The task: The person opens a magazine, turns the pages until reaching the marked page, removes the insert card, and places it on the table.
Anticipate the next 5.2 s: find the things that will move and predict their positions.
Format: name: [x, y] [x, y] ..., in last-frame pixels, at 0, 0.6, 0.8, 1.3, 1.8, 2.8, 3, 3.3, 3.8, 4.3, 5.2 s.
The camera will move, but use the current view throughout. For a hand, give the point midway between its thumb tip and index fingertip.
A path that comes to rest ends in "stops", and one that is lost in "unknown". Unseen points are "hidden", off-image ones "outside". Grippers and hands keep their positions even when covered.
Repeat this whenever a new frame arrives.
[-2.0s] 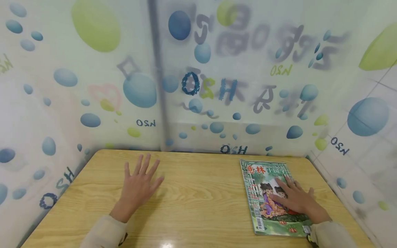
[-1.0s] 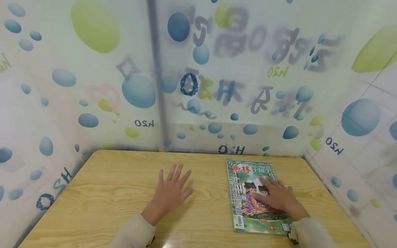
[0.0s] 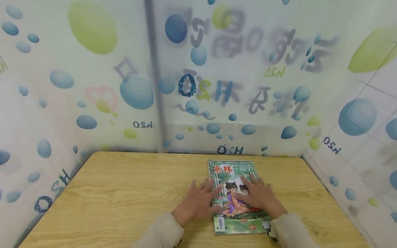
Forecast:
green illustrated magazine: [237, 195] [232, 196] [229, 196] [223, 195] [215, 196] [211, 196] stops
left hand: [219, 197] [216, 203] [214, 202] [205, 202] [195, 202] [190, 202] [191, 202] [191, 202] [201, 205] [212, 210] [201, 203]
right hand: [235, 186] [231, 187] [231, 189] [231, 197] [232, 209] [230, 213] [230, 212] [230, 210] [230, 206] [230, 198] [233, 209]

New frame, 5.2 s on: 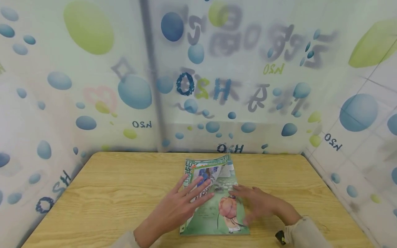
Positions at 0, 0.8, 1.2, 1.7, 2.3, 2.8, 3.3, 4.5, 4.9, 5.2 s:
green illustrated magazine: [210, 194] [196, 194] [193, 194] stops
left hand: [201, 202] [182, 203] [178, 205] [186, 208] [193, 210] [194, 213] [192, 208] [190, 214] [187, 213] [187, 211]
right hand: [233, 207] [232, 213] [231, 213] [230, 211] [228, 208] [226, 201] [226, 192] [230, 214] stops

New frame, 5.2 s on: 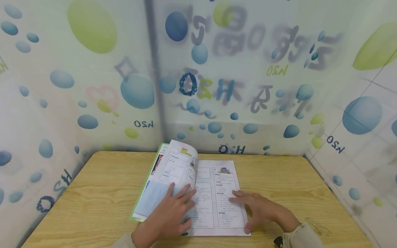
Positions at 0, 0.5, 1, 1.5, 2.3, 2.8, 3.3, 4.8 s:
left hand: [188, 212] [188, 211] [192, 216] [193, 219] [191, 213] [198, 207] [199, 210] [188, 212]
right hand: [232, 215] [231, 215] [231, 213] [230, 212] [228, 196] [231, 184] [233, 187] unknown

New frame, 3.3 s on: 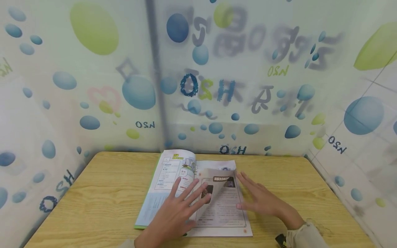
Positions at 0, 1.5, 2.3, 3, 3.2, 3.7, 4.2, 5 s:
left hand: [200, 210] [189, 212] [195, 217] [195, 213] [196, 211] [205, 216] [203, 215] [193, 214]

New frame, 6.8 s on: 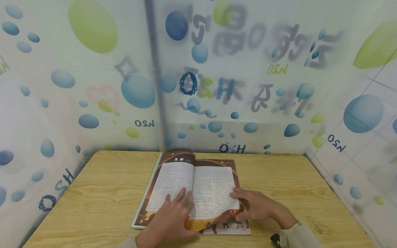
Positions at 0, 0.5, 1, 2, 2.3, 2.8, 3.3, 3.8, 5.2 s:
left hand: [193, 221] [192, 217] [204, 215] [192, 216] [190, 217] [186, 215] [188, 213] [194, 218] [200, 221]
right hand: [229, 205] [229, 200] [232, 182] [231, 212] [232, 211] unknown

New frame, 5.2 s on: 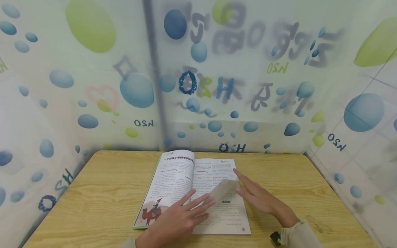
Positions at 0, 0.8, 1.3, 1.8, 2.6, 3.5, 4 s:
left hand: [200, 221] [189, 221] [188, 219] [187, 216] [191, 222] [193, 216] [203, 219]
right hand: [233, 178] [231, 212] [231, 213] [231, 214] [229, 210] [228, 197] [233, 182]

